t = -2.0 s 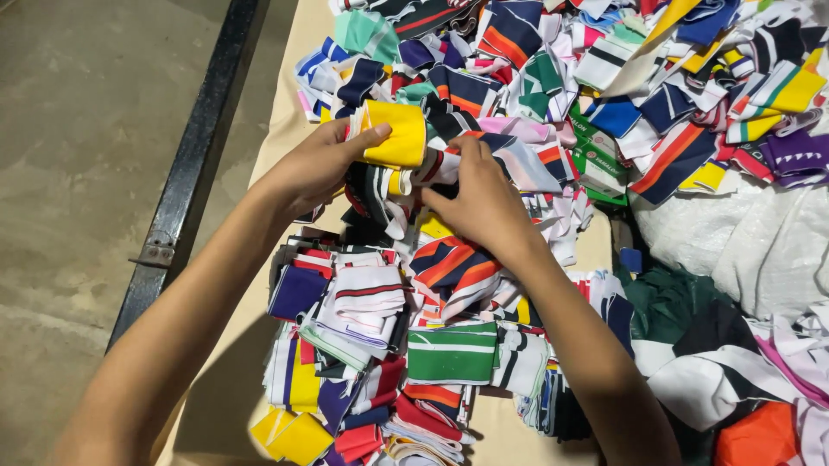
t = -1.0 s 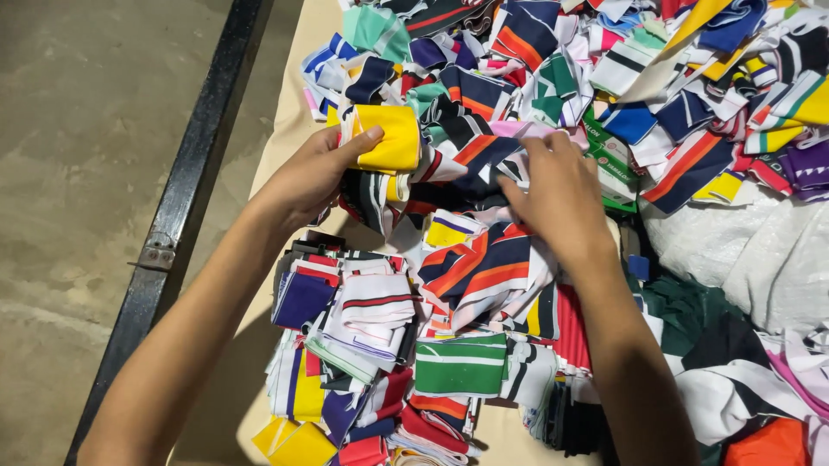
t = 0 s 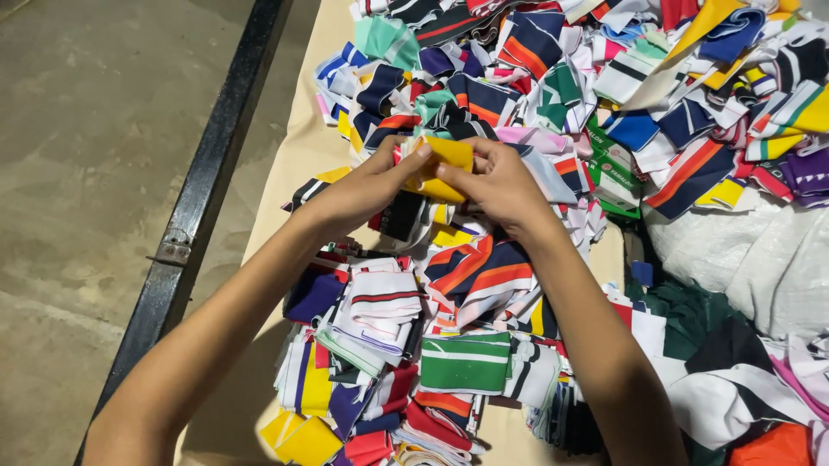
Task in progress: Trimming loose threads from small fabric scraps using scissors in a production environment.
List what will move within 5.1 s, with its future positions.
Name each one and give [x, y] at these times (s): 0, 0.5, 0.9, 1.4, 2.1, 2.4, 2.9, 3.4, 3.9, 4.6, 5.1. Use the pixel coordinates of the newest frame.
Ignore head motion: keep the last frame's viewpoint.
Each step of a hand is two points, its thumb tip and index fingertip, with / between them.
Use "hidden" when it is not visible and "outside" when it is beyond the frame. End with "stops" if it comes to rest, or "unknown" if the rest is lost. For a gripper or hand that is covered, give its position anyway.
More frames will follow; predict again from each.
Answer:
folded plain yellow fabric bundle: [439, 168] [523, 159] [541, 166] [538, 172] [526, 176] [520, 180] [533, 169] [508, 164] [359, 213] [362, 224] [374, 227]
left hand: [442, 142]/[425, 142] [459, 225]/[436, 193] [506, 211]/[493, 202] [489, 185]/[482, 178] [508, 186]/[496, 183] [506, 192]/[497, 164] [519, 173]/[519, 148] [516, 164]/[516, 159] [364, 214]/[365, 187] [352, 222]/[364, 188] [395, 205]/[398, 167]
right hand: [434, 167]/[443, 148] [522, 158]/[544, 144] [541, 164]/[545, 143] [539, 168]/[546, 158] [525, 171]/[539, 149] [523, 174]/[528, 157] [539, 159]/[540, 146] [528, 147]/[535, 130] [383, 216]/[392, 218] [388, 233]/[404, 233] [396, 235]/[406, 230]

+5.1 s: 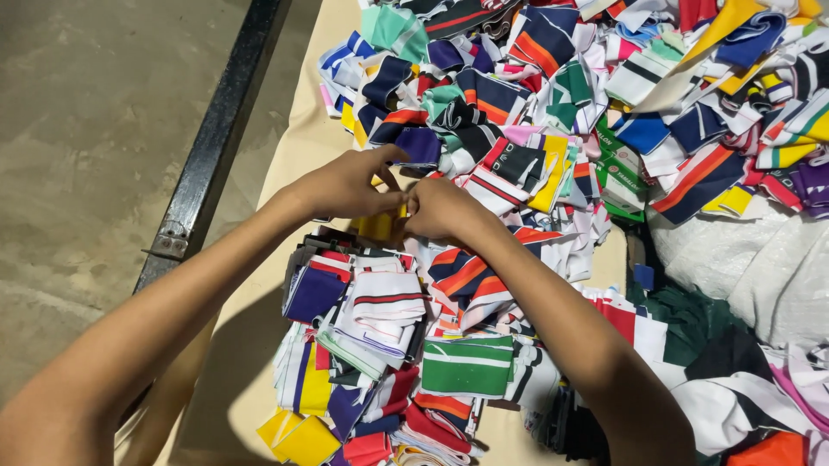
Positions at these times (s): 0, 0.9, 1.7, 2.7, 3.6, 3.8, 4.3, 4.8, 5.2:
folded yellow and white fabric with purple stripe: hidden hidden hidden [585, 168] [474, 126] [443, 136] [408, 171] [382, 218] [382, 226]
long yellow and cream fabric strip: hidden [356, 179] [438, 78] [424, 91] stops
left hand: [404, 200]/[408, 161] [350, 192]/[354, 162] [493, 91]/[473, 60] [574, 161]/[577, 117] [437, 126]/[425, 173] [413, 98]/[441, 144] [410, 173]/[411, 155] [376, 218]/[376, 198] [382, 216]/[389, 204]
right hand: [403, 230]/[413, 225] [440, 187]/[443, 182] [549, 151]/[565, 140] [602, 147]/[605, 137] [491, 110]/[499, 79] [455, 128]/[459, 97] [431, 160]/[432, 154] [400, 229]/[406, 200] [388, 232]/[396, 214]

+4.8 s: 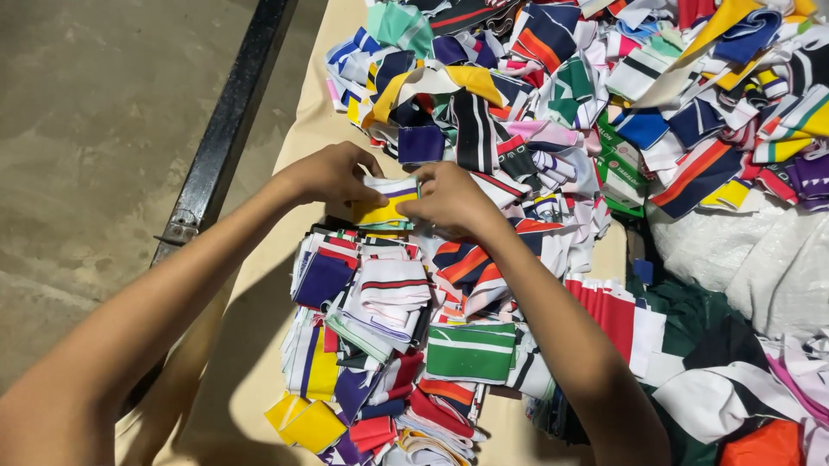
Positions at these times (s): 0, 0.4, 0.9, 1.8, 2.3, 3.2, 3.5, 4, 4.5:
thick stack of red, white and black-striped fabric: [437, 418] [437, 418] [437, 418] [437, 418] [451, 420] [452, 437] [453, 440] [474, 455] [462, 425]
left hand: [381, 204]/[381, 185] [385, 204]/[393, 192] [398, 238]/[392, 221] outside/[447, 427] [420, 421]/[443, 387] [417, 429]/[456, 394] [421, 427]/[443, 405] [456, 427]/[470, 411] [445, 407]/[461, 390]
right hand: [404, 214]/[410, 187] [392, 217]/[400, 201] [515, 356]/[513, 331] [458, 456]/[472, 393] [443, 441]/[488, 384] [433, 465]/[468, 420] outside/[465, 432] outside/[488, 438] [450, 441]/[471, 407]

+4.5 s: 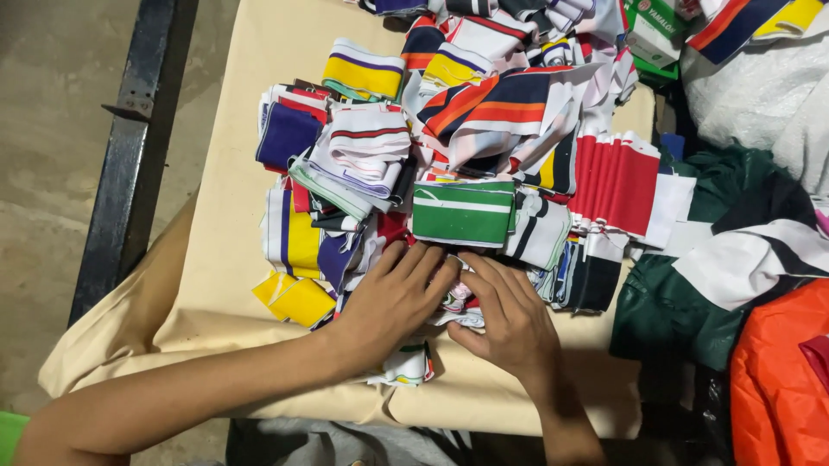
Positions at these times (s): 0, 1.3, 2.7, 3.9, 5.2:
thick stack of red, white and black-striped fabric: [453, 298] [451, 302] [445, 319] [463, 325] [346, 26]
left hand: [437, 284]/[450, 262] [427, 330]/[458, 258] [421, 303]/[450, 274] [430, 357]/[460, 285] [336, 36]/[329, 21]
right hand: [439, 312]/[460, 275] [447, 332]/[465, 290] [445, 350]/[457, 286] [463, 344]/[477, 281] [346, 24]/[358, 30]

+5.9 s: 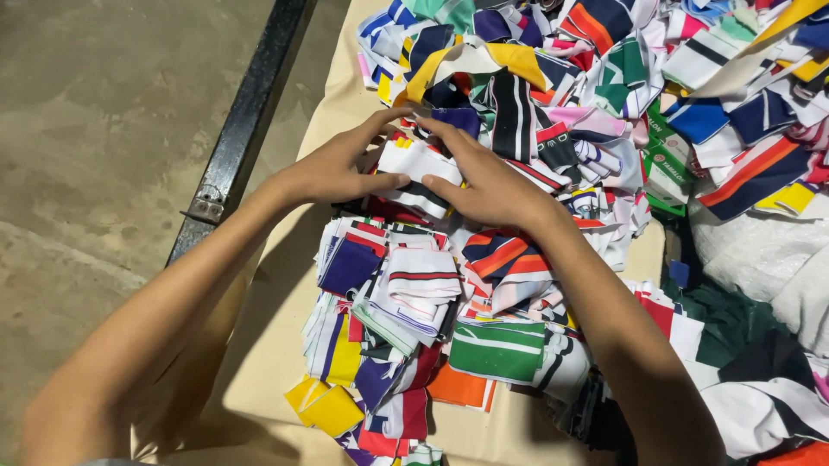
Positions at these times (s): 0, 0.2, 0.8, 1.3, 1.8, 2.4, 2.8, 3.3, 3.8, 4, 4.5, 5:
thick stack of red, white and black-striped fabric: [417, 176] [414, 180] [412, 189] [412, 195] stops
left hand: [412, 185]/[415, 112] [405, 170]/[409, 144] [401, 176]/[401, 152] [414, 176]/[411, 161] [420, 176]/[412, 136] [415, 178]/[407, 169] [399, 171]/[401, 150] outside outside outside outside outside/[407, 463]
right hand: [426, 179]/[418, 119] [429, 166]/[414, 156] [423, 161]/[418, 134] [417, 160]/[408, 166] [414, 149]/[412, 143] [420, 158]/[415, 171] [472, 178]/[474, 142] outside/[421, 424] outside outside outside outside/[421, 461]

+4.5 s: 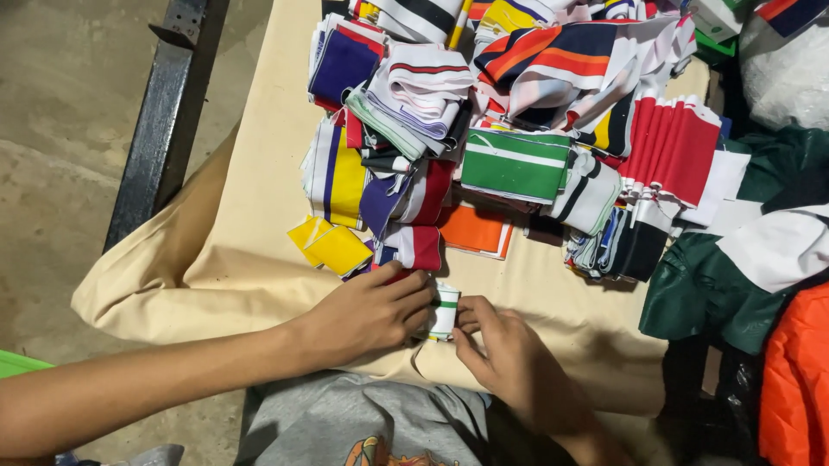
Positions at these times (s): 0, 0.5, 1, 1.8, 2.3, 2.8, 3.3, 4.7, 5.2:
small stack of yellow and white striped fabric: [438, 315] [436, 315] [441, 306] [461, 269] [504, 271] outside outside outside outside
small red, white and purple fabric bundle: [391, 265] [391, 265] [391, 265] [391, 265] [391, 265] [391, 265] [391, 265] [391, 265] [414, 269]
left hand: [419, 319]/[417, 308] [429, 319]/[419, 302] [434, 296]/[426, 289] [473, 291]/[472, 231] [504, 290]/[502, 256] outside outside [390, 280]/[378, 238] [415, 300]/[418, 251]
right hand: [451, 338]/[451, 313] [450, 311]/[433, 301] [450, 311]/[447, 286] [485, 264]/[468, 250] [516, 284]/[517, 255] outside outside [402, 295]/[435, 222] [430, 273]/[433, 243]

